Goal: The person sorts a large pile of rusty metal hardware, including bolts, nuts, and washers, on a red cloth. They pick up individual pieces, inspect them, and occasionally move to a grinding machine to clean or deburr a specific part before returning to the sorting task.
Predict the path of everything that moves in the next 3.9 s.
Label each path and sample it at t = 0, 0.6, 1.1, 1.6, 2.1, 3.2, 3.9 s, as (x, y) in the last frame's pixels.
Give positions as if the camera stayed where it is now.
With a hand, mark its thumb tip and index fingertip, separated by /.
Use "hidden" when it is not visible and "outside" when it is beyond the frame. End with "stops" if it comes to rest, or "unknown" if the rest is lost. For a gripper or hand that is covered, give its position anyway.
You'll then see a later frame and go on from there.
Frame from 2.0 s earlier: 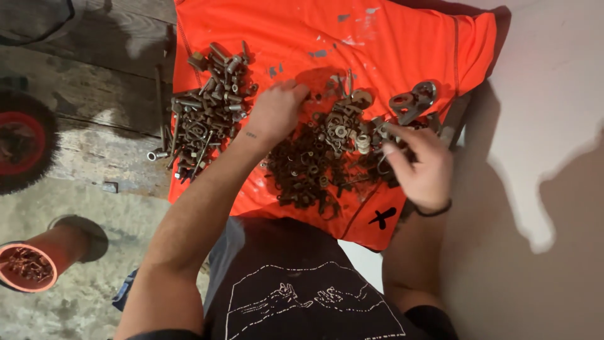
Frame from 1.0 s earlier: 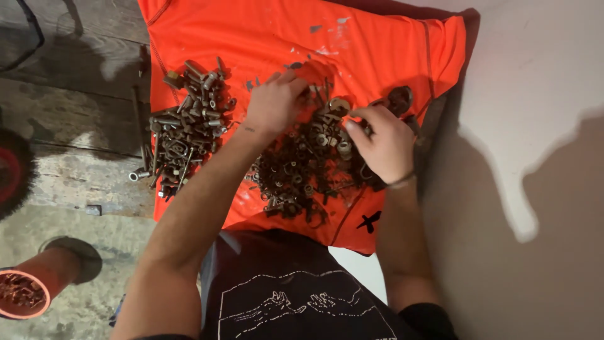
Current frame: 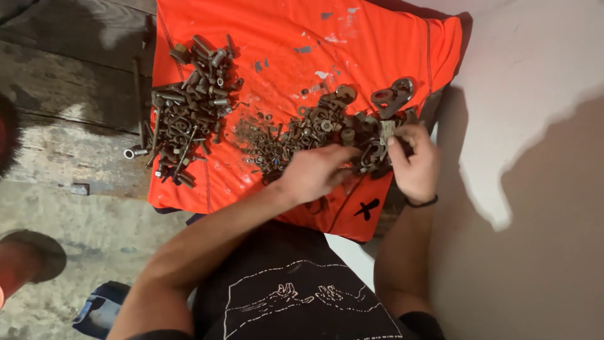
left hand: (349, 177)/(357, 155) (278, 186)/(279, 181) (283, 193)/(282, 181) (284, 195)/(285, 179) (271, 198)/(279, 190) (234, 174)/(250, 159) (247, 187)/(253, 172)
right hand: (388, 140)/(394, 132) (364, 151)/(362, 142) (323, 142)/(320, 130) (338, 148)/(344, 142) (323, 155)/(328, 148) (296, 157)/(301, 152) (298, 155)/(308, 151)

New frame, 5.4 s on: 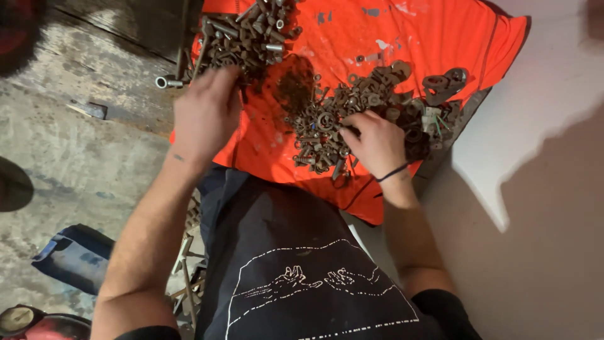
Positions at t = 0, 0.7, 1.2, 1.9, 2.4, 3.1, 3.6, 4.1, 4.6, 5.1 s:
left hand: (238, 94)/(240, 72) (274, 128)/(281, 114) (300, 142)/(308, 132) (255, 105)/(261, 91) (315, 170)/(320, 157) (302, 154)/(303, 147) (230, 90)/(230, 82) (300, 150)/(305, 138) (299, 156)/(301, 144) (309, 153)/(312, 138)
right hand: (343, 129)/(345, 123) (335, 141)/(352, 134) (327, 138)/(326, 127) (335, 132)/(340, 130) (329, 167)/(334, 157) (334, 157)/(336, 148) (326, 147)/(325, 138) (319, 152)/(321, 141) (319, 152)/(326, 141) (320, 151)/(326, 134)

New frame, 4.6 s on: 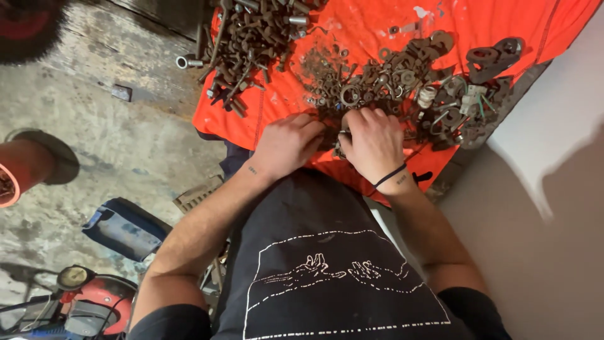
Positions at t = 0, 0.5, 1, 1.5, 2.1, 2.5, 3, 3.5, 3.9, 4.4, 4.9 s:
metal ring: (349, 96) (349, 96) (349, 96) (349, 96) (350, 97) (358, 102) (402, 91) (444, 81) stops
small rusty bolt: hidden (337, 135) (341, 137) (341, 122) hidden hidden hidden hidden hidden hidden hidden
left hand: (319, 142)/(321, 129) (329, 140)/(333, 124) (335, 145)/(334, 131) (331, 130)/(336, 109) (254, 64)/(252, 41) (305, 122)/(308, 104) (327, 136)/(329, 120) (316, 134)/(317, 120) (308, 134)/(313, 126) (298, 143)/(305, 138) (294, 148)/(300, 143)
right hand: (340, 137)/(348, 125) (341, 138)/(348, 119) (349, 137)/(358, 127) (351, 125)/(353, 114) (349, 116)/(356, 97) (354, 116)/(358, 90) (455, 101)/(455, 95) (422, 133)/(431, 117) (352, 175)/(381, 157) (387, 167)/(404, 161) (375, 176)/(399, 167)

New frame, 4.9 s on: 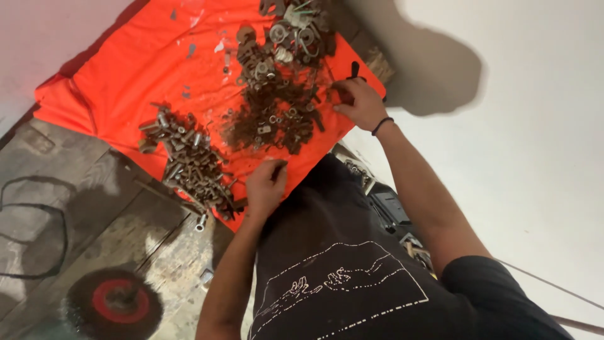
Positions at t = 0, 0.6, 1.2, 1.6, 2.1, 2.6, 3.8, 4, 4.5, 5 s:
threaded sleeve nut: hidden hidden hidden hidden (290, 145) (290, 144) (208, 167) (194, 170) stops
left hand: (284, 168)/(282, 162) (282, 152)/(269, 144) (299, 117)/(289, 107) (284, 129)/(277, 124) (268, 157)/(279, 137) (286, 149)/(284, 134) (214, 174)/(201, 165) (250, 158)/(237, 147) (232, 138)/(223, 131) (190, 163)/(174, 159)
right hand: (335, 109)/(336, 86) (330, 39)/(331, 9) (327, 98)/(318, 83) (318, 116)/(311, 103) (319, 109)/(306, 101) (293, 145)/(283, 133) (280, 133)/(279, 128) (288, 126)/(284, 122) (275, 105)/(271, 98) (255, 94)/(247, 84)

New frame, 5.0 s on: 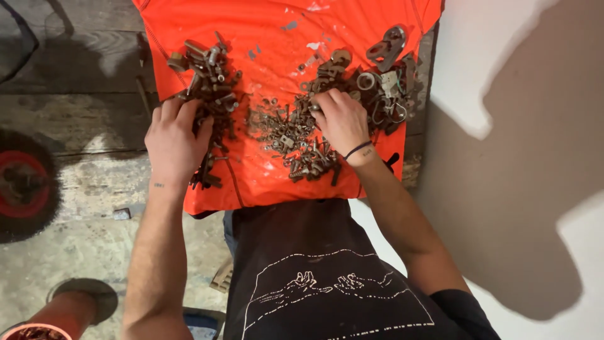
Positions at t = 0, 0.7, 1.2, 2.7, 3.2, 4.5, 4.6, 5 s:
large rusty washer: (341, 59) (341, 59) (341, 59) (341, 59) (341, 59) (344, 56) (354, 52) (371, 35)
left hand: (209, 119)/(199, 104) (274, 139)/(270, 124) (297, 122)/(294, 109) (295, 72)/(291, 59) (206, 73)/(205, 61) (349, 62)/(347, 51) (360, 55)/(356, 46) (349, 51)/(351, 41)
right hand: (313, 113)/(315, 101) (396, 115)/(406, 105) (403, 121)/(407, 113) (372, 153)/(376, 147) stops

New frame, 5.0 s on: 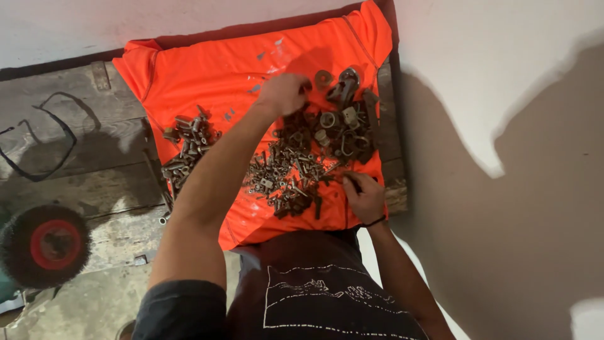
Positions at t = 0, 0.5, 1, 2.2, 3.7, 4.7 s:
left hand: (306, 94)/(309, 85) (298, 99)/(303, 83) (298, 92)/(307, 83) (236, 116)/(234, 103) (175, 161)/(171, 138) (220, 195)/(224, 180)
right hand: (345, 178)/(346, 172) (344, 178)/(345, 171) (342, 176)/(343, 169) (340, 176)/(343, 168) (340, 177)/(343, 168) (305, 124)/(304, 114)

